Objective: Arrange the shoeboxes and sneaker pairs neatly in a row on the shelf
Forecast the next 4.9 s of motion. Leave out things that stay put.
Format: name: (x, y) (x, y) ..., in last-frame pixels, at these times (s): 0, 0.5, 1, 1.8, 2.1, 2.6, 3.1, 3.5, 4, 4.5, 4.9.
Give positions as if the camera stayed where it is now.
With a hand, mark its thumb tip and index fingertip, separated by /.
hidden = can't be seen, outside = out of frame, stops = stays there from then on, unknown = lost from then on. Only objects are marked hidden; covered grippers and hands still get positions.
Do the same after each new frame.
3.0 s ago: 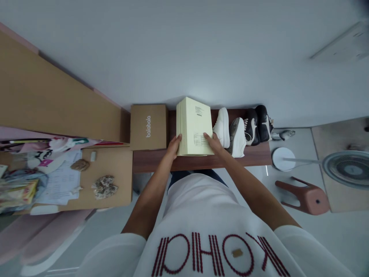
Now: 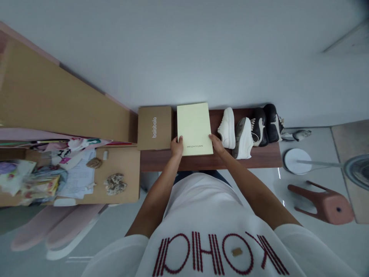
white sneaker: (227, 129) (227, 129) (227, 129) (226, 129) (225, 129) (228, 127) (220, 125) stops
white sneaker: (243, 138) (243, 138) (243, 138) (242, 138) (240, 138) (241, 138) (239, 128) (234, 124) stops
right hand: (209, 135)/(205, 135) (204, 134)/(202, 135) (204, 133)/(202, 132) (245, 150)/(248, 149) (238, 157)/(240, 156) (238, 153)/(242, 156) (236, 146)/(238, 147) (231, 141)/(232, 142) (229, 142)/(228, 142) (230, 141)/(229, 141) (234, 141)/(234, 139)

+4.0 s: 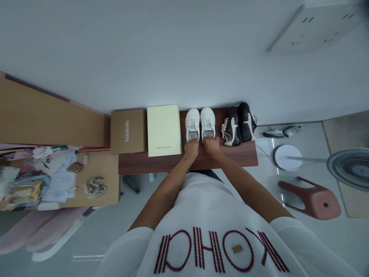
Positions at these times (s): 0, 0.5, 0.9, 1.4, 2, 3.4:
left hand: (196, 145)/(197, 143) (197, 144)/(196, 142) (203, 141)/(200, 137) (228, 146)/(227, 140) (231, 145)/(229, 144) (231, 138)/(231, 138)
right hand: (203, 143)/(204, 142) (205, 142)/(205, 142) (207, 142)/(208, 140) (246, 137)/(248, 134) (246, 141)/(248, 137) (242, 138)/(239, 139)

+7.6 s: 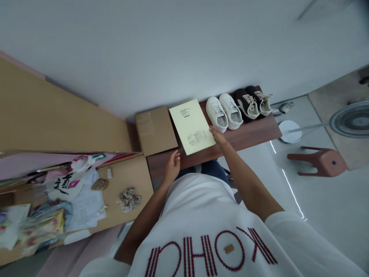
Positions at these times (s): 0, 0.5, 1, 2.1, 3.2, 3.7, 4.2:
white sneaker: (217, 114) (217, 112) (218, 117) (224, 111) stops
white sneaker: (231, 112) (231, 108) (237, 112) (238, 115) stops
black sneaker with white stripe: (247, 105) (247, 105) (247, 105) hidden (254, 111) stops
black sneaker with white stripe: (260, 101) (260, 101) (260, 101) (268, 103) (262, 99) stops
left hand: (177, 157)/(177, 152) (230, 129)/(228, 124) (218, 130)/(217, 129) unknown
right hand: (208, 129)/(207, 127) (230, 123)/(230, 122) (247, 120)/(241, 125) (273, 115)/(272, 118) (276, 118)/(272, 117) (211, 134)/(210, 130) unknown

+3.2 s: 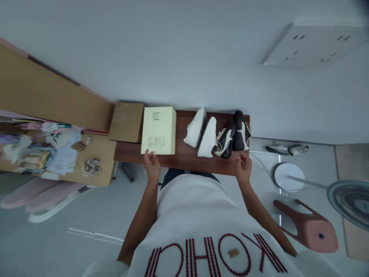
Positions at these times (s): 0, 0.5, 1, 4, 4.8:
pale yellow shoebox: (159, 131) (166, 128) hidden (153, 129) (153, 129)
brown cardboard shoebox: (127, 122) (127, 122) (127, 122) (115, 117) (127, 122)
left hand: (156, 154)/(150, 149) (158, 144)/(157, 140) (145, 148)/(149, 141) (103, 132)/(112, 127) (112, 133)/(126, 135)
right hand: (236, 158)/(238, 154) (168, 145)/(175, 140) unknown

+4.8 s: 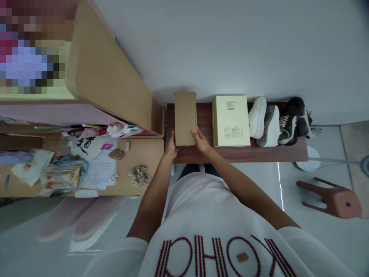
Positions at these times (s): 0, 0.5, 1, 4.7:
brown cardboard shoebox: (186, 119) (197, 118) (186, 119) (185, 118)
left hand: (174, 132)/(181, 133) (182, 134)/(182, 135) (174, 135)/(169, 129) (228, 133)/(218, 126)

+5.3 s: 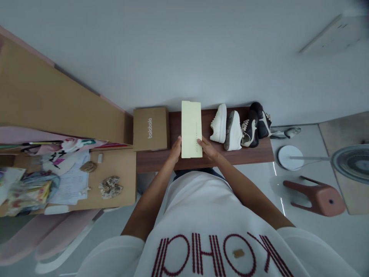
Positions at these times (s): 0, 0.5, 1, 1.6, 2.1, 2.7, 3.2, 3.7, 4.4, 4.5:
right hand: (197, 139)/(195, 134) (209, 140)/(210, 133) (203, 142)/(202, 137) (198, 143)/(198, 139) (196, 140)/(196, 136) (210, 136)/(212, 132) (237, 146)/(238, 143) (229, 148)/(230, 146) (229, 143)/(233, 143) (230, 142)/(233, 142)

